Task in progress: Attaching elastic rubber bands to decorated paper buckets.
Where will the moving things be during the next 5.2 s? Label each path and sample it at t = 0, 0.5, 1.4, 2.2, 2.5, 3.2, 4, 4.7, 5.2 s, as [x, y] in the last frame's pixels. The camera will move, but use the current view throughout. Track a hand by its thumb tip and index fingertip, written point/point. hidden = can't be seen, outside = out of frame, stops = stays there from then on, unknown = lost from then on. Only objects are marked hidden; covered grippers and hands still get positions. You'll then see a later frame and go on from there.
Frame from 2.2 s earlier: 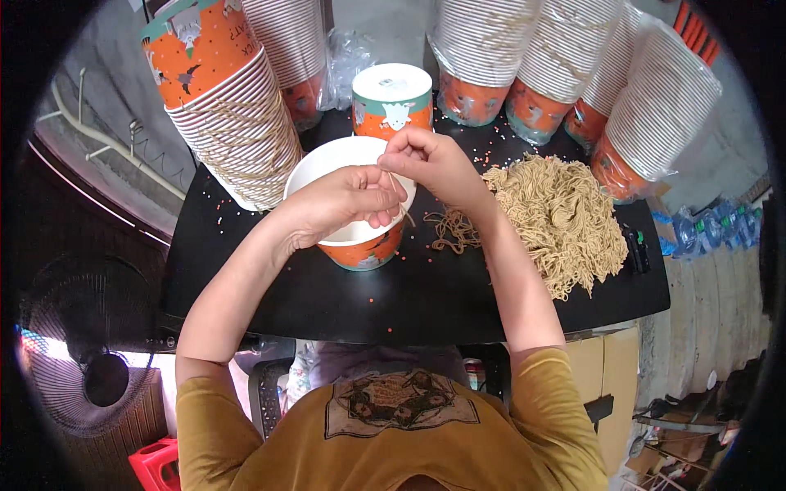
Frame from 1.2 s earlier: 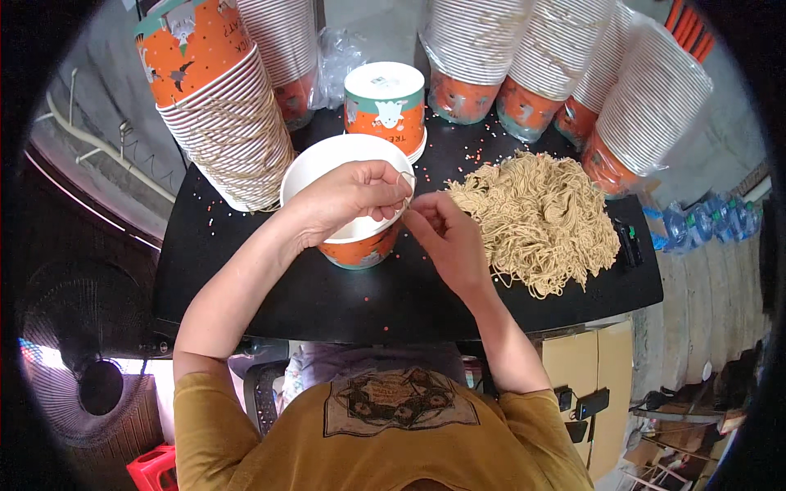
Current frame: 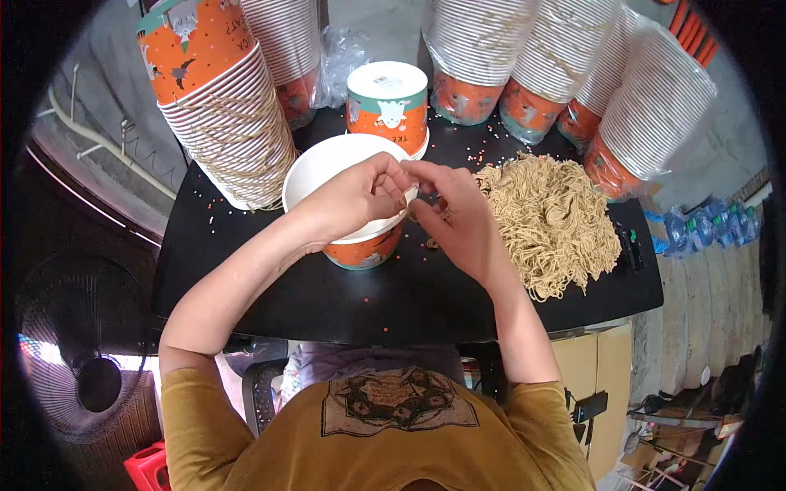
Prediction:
left hand: [401, 210]/[407, 192] [399, 210]/[398, 194] [393, 205]/[392, 195] [398, 212]/[390, 206] [396, 210]/[395, 193] [388, 204]/[388, 190] [395, 200]/[389, 191] [388, 207]/[382, 200] [386, 207]/[385, 207]
right hand: [419, 204]/[417, 169] [411, 211]/[414, 203] [410, 208]/[417, 208] [410, 210]/[414, 208] [411, 208]/[412, 204] [409, 210]/[410, 203] [403, 208]/[402, 210] stops

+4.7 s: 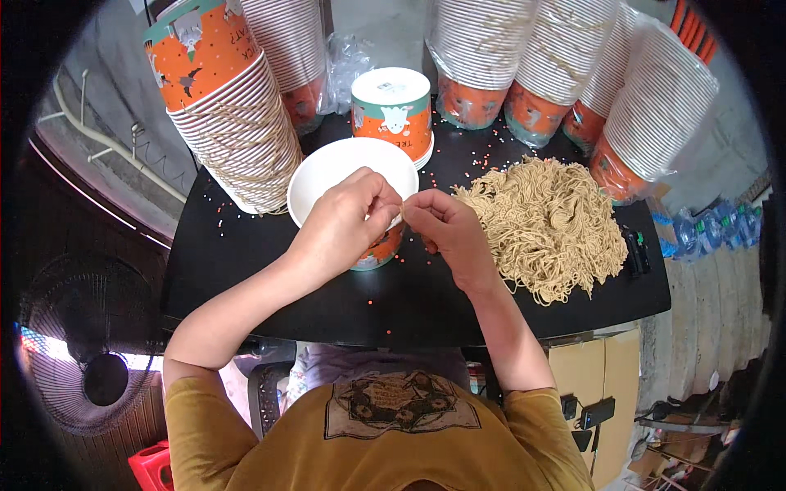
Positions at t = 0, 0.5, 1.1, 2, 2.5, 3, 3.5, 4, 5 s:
single tan elastic band: [402, 210] [399, 210] [405, 205] [405, 203] [408, 204] [407, 205] [405, 209] [410, 209] [417, 206]
left hand: [390, 211]/[384, 204] [388, 211]/[387, 210] [398, 206]/[396, 206] [401, 218]/[396, 219] [401, 212]/[399, 215] [391, 210]/[383, 206] [393, 210]/[386, 205] [388, 208]/[382, 201] [410, 210]/[410, 204]
right hand: [407, 208]/[403, 214] [409, 210]/[404, 215] [414, 205]/[413, 202] [411, 210]/[411, 208] [410, 215]/[410, 207] [409, 213]/[411, 210] [409, 210]/[413, 211] [415, 215]/[420, 207] [421, 215]/[425, 208]

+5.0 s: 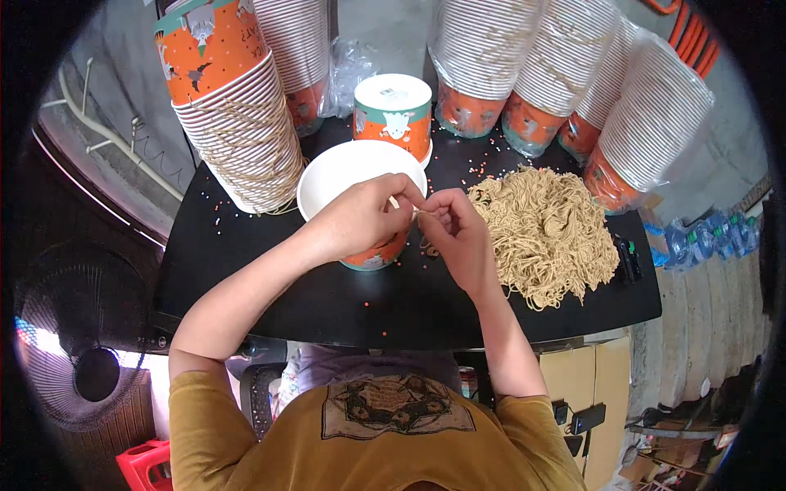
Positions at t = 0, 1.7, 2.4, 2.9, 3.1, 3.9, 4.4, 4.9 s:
left hand: [410, 214]/[410, 208] [403, 210]/[400, 212] [404, 205]/[402, 204] [405, 203]/[400, 202] [402, 204]/[397, 202] [403, 211]/[396, 207] [400, 206]/[393, 202] [399, 204]/[392, 201]

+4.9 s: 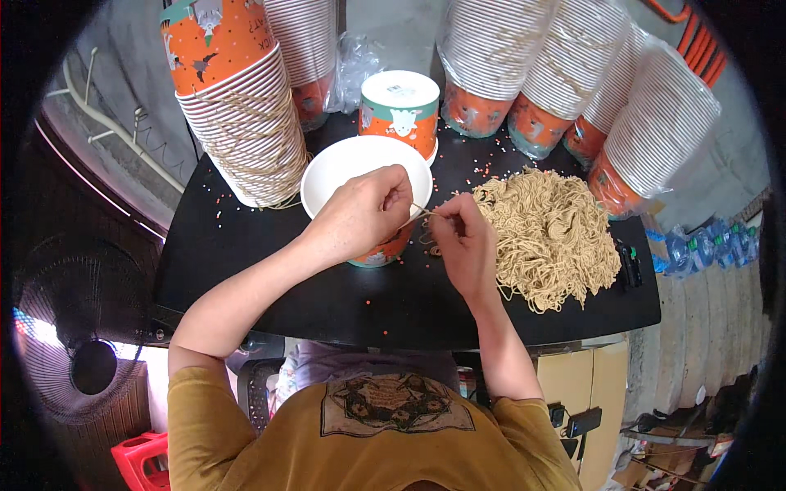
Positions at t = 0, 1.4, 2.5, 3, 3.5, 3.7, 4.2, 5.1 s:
orange Halloween paper bucket: [368, 201] [369, 199] [349, 194] [353, 191] [354, 192] [352, 192] stops
single tan elastic band: [425, 211] [415, 214] [367, 183] [377, 176] [381, 172] [379, 174] [379, 174] [398, 154]
left hand: [404, 202]/[396, 200] [396, 205]/[388, 194] [371, 213]/[372, 206] [367, 212]/[365, 213] [361, 215]/[361, 212] [351, 220]/[353, 215] [364, 219]/[360, 212] [312, 223]/[309, 217]
right hand: [437, 218]/[441, 218] [426, 214]/[425, 219] [357, 159]/[354, 156] [378, 141]/[370, 132] [390, 129]/[376, 117] [391, 128]/[378, 117] [387, 132]/[374, 122] [479, 86]/[461, 75]

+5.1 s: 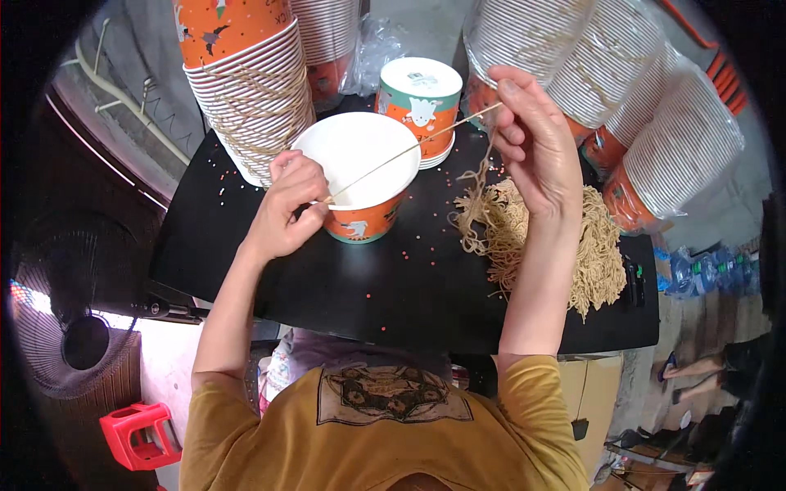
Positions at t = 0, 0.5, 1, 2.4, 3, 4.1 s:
orange Halloween paper bucket: [357, 177] [345, 185] [345, 183] [347, 187] [341, 188] [330, 212]
single tan elastic band: [415, 146] [442, 127] [446, 147] [402, 180] [383, 179] [357, 176]
left hand: [317, 210]/[315, 203] [285, 209]/[284, 206] [293, 200]/[295, 204] [352, 233]/[353, 216] [343, 220]/[360, 199] [313, 215]/[321, 190]
right hand: [511, 85]/[492, 70] [619, 100]/[602, 71] [631, 100]/[621, 65] [512, 99]/[502, 91] [413, 169]/[410, 170] [377, 201]/[374, 204]

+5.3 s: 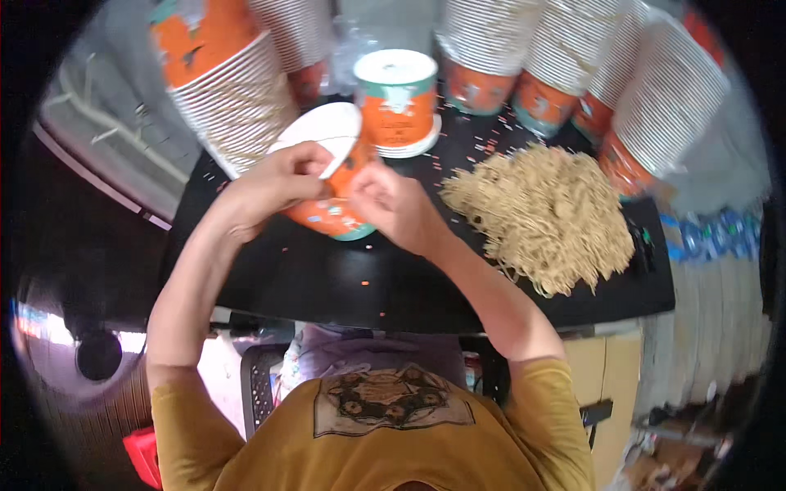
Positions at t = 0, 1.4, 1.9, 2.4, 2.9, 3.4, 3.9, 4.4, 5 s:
orange Halloween paper bucket: [329, 174] [345, 178] [350, 179] [348, 179] [347, 178] [347, 178] [341, 180] [334, 176] [335, 173]
single tan elastic band: [348, 160] [364, 140] [386, 172] [382, 173] [381, 173] [380, 174] [382, 167] [367, 141] [417, 168]
left hand: [326, 194]/[334, 174] [329, 189]/[334, 167] [334, 206]/[339, 178] [332, 208]/[338, 181] [324, 210]/[331, 184] [326, 209]/[331, 183] [333, 200]/[338, 180] [333, 189]/[336, 166] [335, 179]/[338, 159]
right hand: [352, 202]/[357, 198] [388, 184]/[391, 167] [579, 192]/[594, 169] [611, 142]/[618, 133] [581, 227]/[597, 196] [603, 216]/[602, 187] [533, 187]/[529, 167] [385, 158]/[381, 155] [533, 101]/[521, 73]

